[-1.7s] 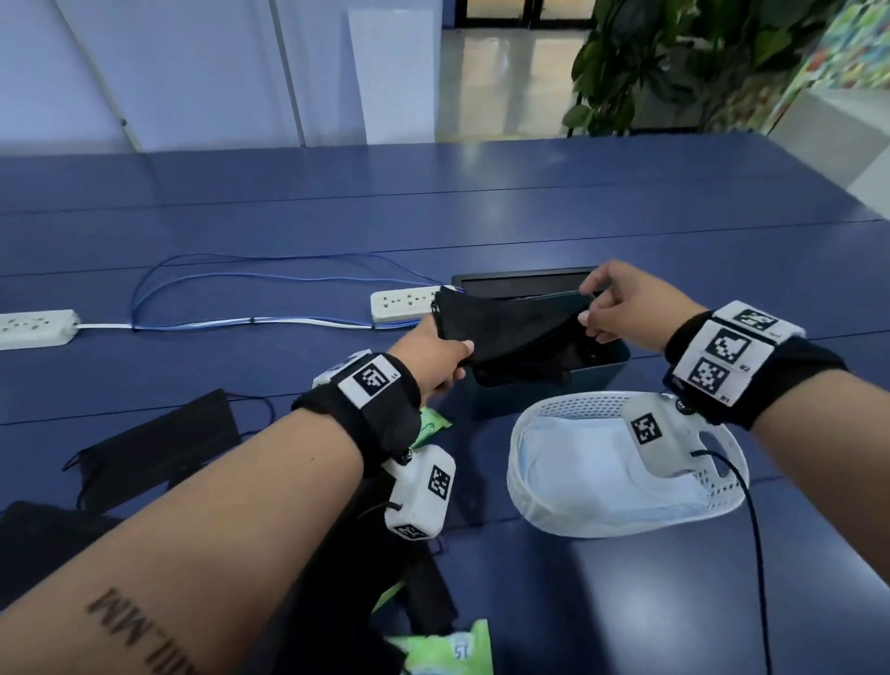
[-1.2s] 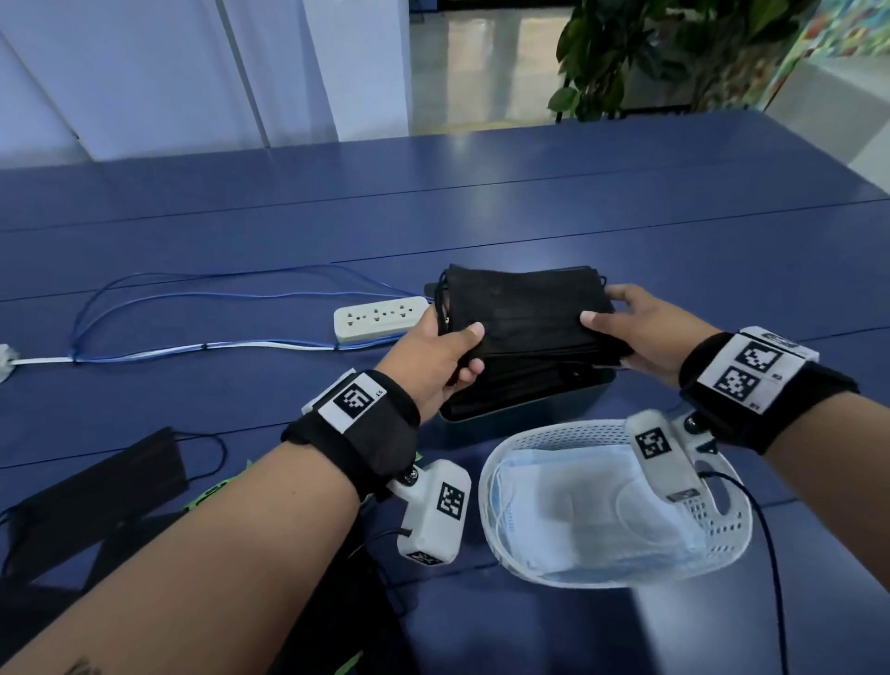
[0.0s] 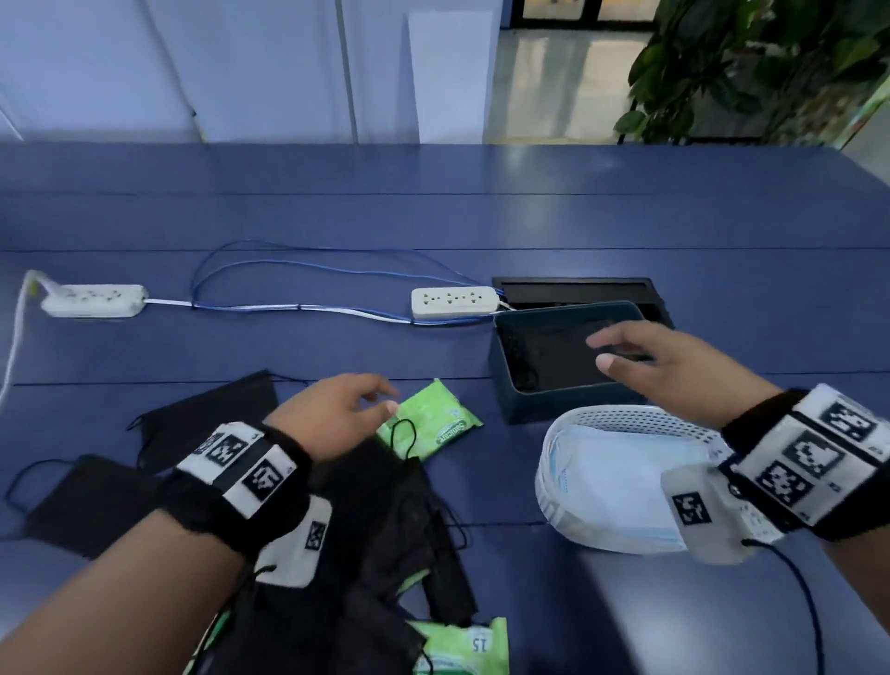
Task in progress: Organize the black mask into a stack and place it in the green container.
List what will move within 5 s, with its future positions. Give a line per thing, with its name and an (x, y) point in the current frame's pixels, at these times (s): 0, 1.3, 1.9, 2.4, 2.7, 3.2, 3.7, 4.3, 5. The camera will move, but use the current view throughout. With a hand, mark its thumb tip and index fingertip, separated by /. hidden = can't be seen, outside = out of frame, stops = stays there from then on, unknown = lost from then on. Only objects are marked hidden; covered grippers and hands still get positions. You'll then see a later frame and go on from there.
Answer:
stack of black masks: (327, 598) outside (364, 648) (336, 495) (305, 474) (294, 502) (313, 486) (325, 460) (335, 501)
black face mask: (445, 571) (451, 573) (465, 569) (489, 512) (497, 522) (426, 450) (319, 506) hidden hidden
left hand: (396, 404)/(402, 397) (282, 615)/(259, 615) (327, 593)/(363, 538) (305, 515)/(286, 504) (267, 477)/(290, 437) (275, 479)/(298, 460) (267, 432)/(336, 445) (287, 422)/(312, 406) (346, 500)/(355, 462)
right hand: (593, 358)/(580, 345) (465, 562)/(470, 557) (480, 542)/(492, 469) (515, 455)/(540, 432) (521, 519)/(517, 497) (472, 450)/(442, 460) (360, 521)/(362, 504) (383, 516)/(379, 494) (373, 528)/(386, 523)

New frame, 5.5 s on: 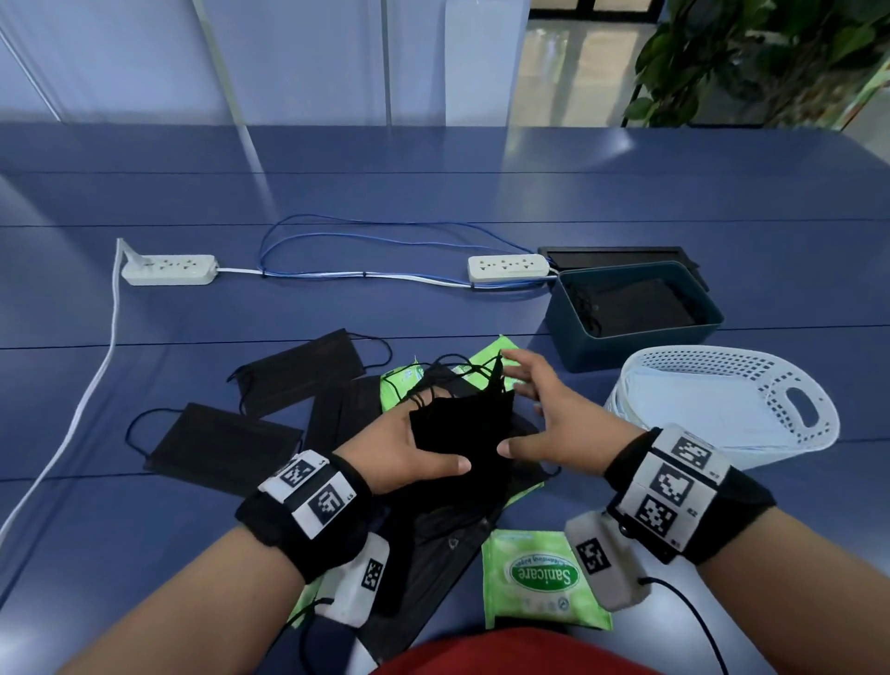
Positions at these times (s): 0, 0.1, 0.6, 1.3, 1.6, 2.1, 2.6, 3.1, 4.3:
stack of black masks: (462, 443) (464, 451) (464, 447) (461, 455) (461, 447) (506, 397) (608, 298) (645, 293) (636, 304)
bunch of black masks: (341, 413) (341, 413) (341, 413) (341, 413) (341, 413) (341, 413) hidden hidden (345, 449)
left hand: (472, 461)/(466, 414) (472, 470)/(467, 428) (466, 463)/(471, 410) (463, 455)/(472, 414) (464, 441)/(468, 418) (470, 434)/(473, 423) (561, 310)/(564, 296) (606, 313)/(608, 300) (326, 452)/(313, 445)
right hand: (495, 445)/(498, 349) (498, 448)/(501, 342) (517, 418)/(509, 437) (506, 421)/(477, 376) (490, 402)/(488, 345) (549, 363)/(545, 363) (691, 281)/(692, 273) (714, 295)/(697, 292) (548, 422)/(547, 419)

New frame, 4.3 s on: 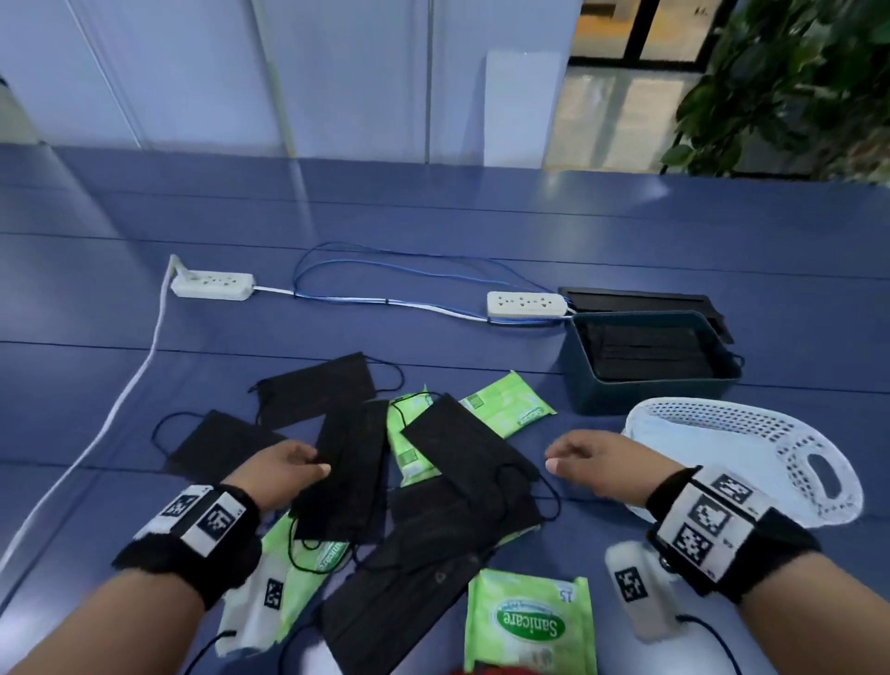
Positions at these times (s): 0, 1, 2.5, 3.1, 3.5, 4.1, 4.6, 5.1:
bunch of black masks: (345, 469) (312, 432) (421, 400) (419, 486) (437, 473) (453, 486) (417, 448) (390, 425)
left hand: (328, 470)/(316, 461) (319, 427)/(321, 406) (412, 439)/(423, 398) (376, 385)/(426, 420) (367, 397)/(403, 393) (375, 397)/(362, 423) (370, 340)/(411, 324) (271, 355)/(300, 353)
right hand: (543, 463)/(544, 460) (522, 443)/(539, 445) (455, 426)/(468, 376) (454, 435)/(455, 436) (455, 448)/(458, 463) (463, 471)/(481, 484) (453, 511)/(454, 495) (510, 452)/(505, 447)

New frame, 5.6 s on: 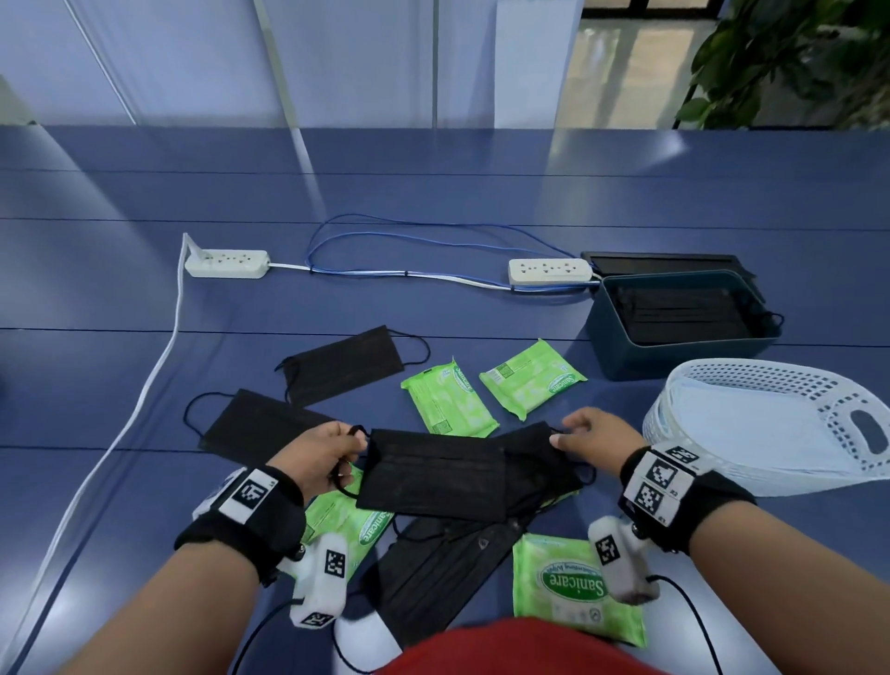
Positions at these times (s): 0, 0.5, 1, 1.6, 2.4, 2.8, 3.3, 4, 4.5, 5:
bunch of black masks: (432, 475) (435, 483) (415, 452) (441, 437) (398, 437) (386, 435) (432, 429) (430, 395) (427, 400) (313, 387)
black face mask: (535, 466) (535, 466) (526, 411) (458, 384) hidden hidden hidden hidden hidden hidden
black face mask: hidden hidden (501, 497) (501, 497) (501, 497) (497, 491) (483, 458) hidden hidden hidden
black face mask: (438, 573) (438, 573) (438, 573) (438, 573) (438, 573) (438, 573) (438, 573) (438, 573) (438, 573) (411, 592)
left hand: (365, 442)/(360, 442) (378, 453)/(388, 446) (356, 429)/(353, 430) (347, 351)/(393, 389) (345, 374)/(363, 369) (314, 367)/(332, 362) (441, 370)/(450, 363) (446, 326)/(458, 302) (443, 320)/(427, 289) (329, 326)/(325, 290)
right hand: (550, 438)/(561, 430) (533, 450)/(534, 420) (571, 389)/(578, 392) (527, 345)/(534, 344) (518, 468)/(527, 453) (537, 457)/(542, 460) (445, 400)/(445, 394) (444, 387)/(454, 364) (432, 418)/(431, 354) (487, 510)/(513, 488)

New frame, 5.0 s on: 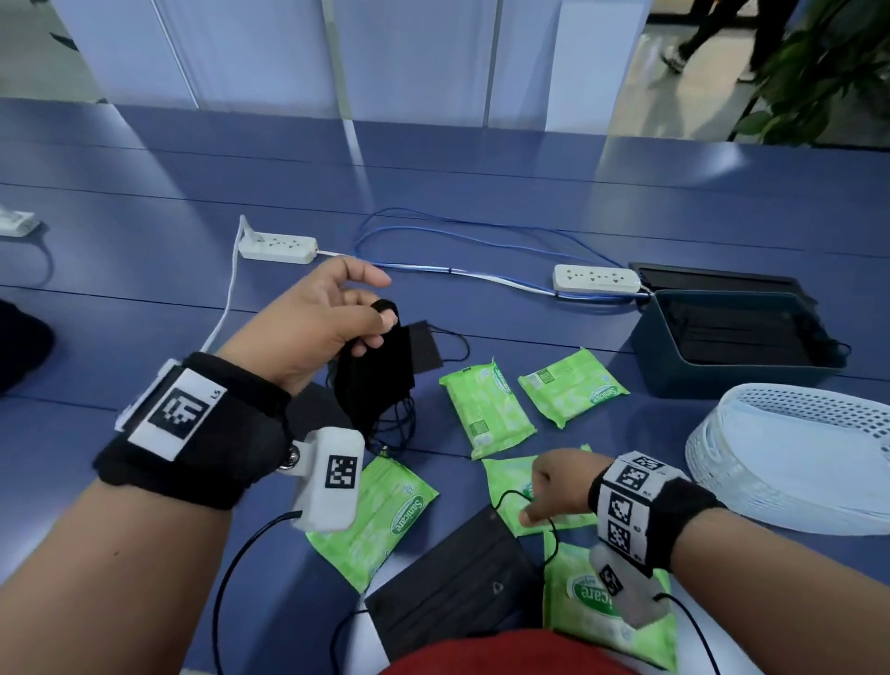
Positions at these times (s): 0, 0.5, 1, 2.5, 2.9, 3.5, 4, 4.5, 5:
bunch of black masks: (373, 376) (352, 409) (360, 406) (366, 459) (375, 466) (362, 442) (354, 442) (350, 431) (328, 444)
black face mask: (453, 587) (407, 547) hidden hidden hidden hidden hidden hidden hidden
black face mask: (420, 347) (420, 347) (420, 347) (420, 347) (420, 347) (342, 336) (343, 340) (281, 310) hidden
left hand: (394, 318)/(391, 281) (354, 319)/(355, 304) (376, 370)/(411, 307) (281, 426)/(286, 404) (283, 435)/(289, 421) (294, 387)/(304, 366) (282, 380)/(290, 362) (287, 373)/(290, 357) (305, 336)/(315, 352)
right hand: (520, 516)/(548, 497) (483, 450)/(474, 448) (378, 355)/(376, 329) (432, 458)/(442, 445) (436, 378)/(458, 382) (455, 362)/(468, 355) (451, 366)/(458, 364) (410, 300)/(409, 301) (331, 381)/(298, 370)

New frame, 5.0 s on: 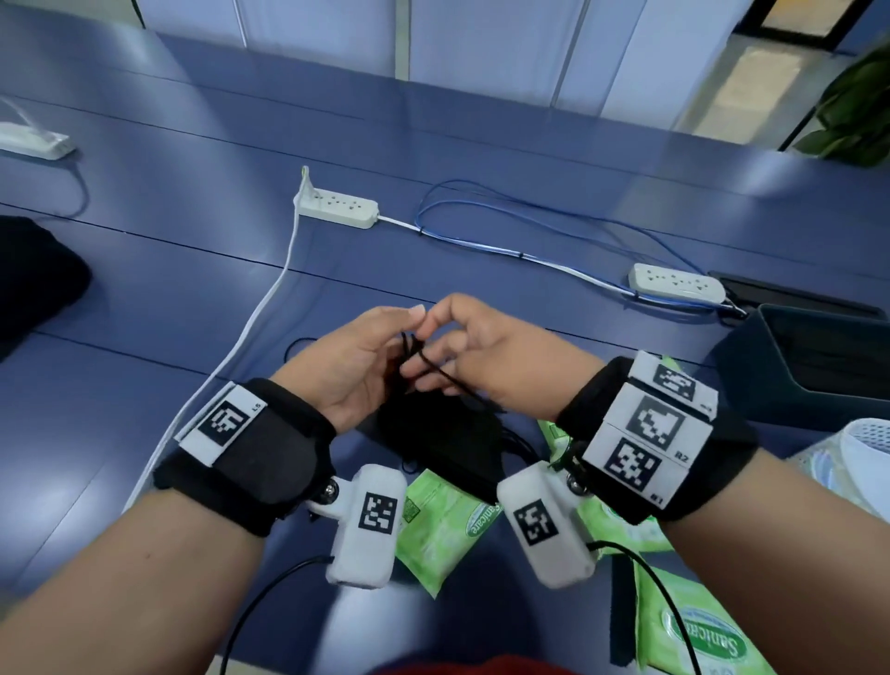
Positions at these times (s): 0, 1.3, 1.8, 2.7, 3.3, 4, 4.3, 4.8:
bunch of black masks: (445, 434) (270, 311) (304, 338) (539, 380) (575, 360) (603, 332) (736, 393) outside
black face mask: hidden (367, 384) (397, 361) hidden hidden hidden hidden hidden
left hand: (427, 306)/(435, 327) (267, 228)/(271, 206) (315, 267)/(310, 248) (601, 332)/(617, 252) (718, 225)/(783, 135) (475, 190)/(485, 159) (562, 304)/(576, 290) (743, 343)/(782, 349)
right hand: (448, 362)/(423, 345) (436, 407)/(409, 413) (438, 384)/(441, 393) (575, 295)/(585, 301) (545, 433)/(544, 392) (727, 421)/(741, 412) outside outside

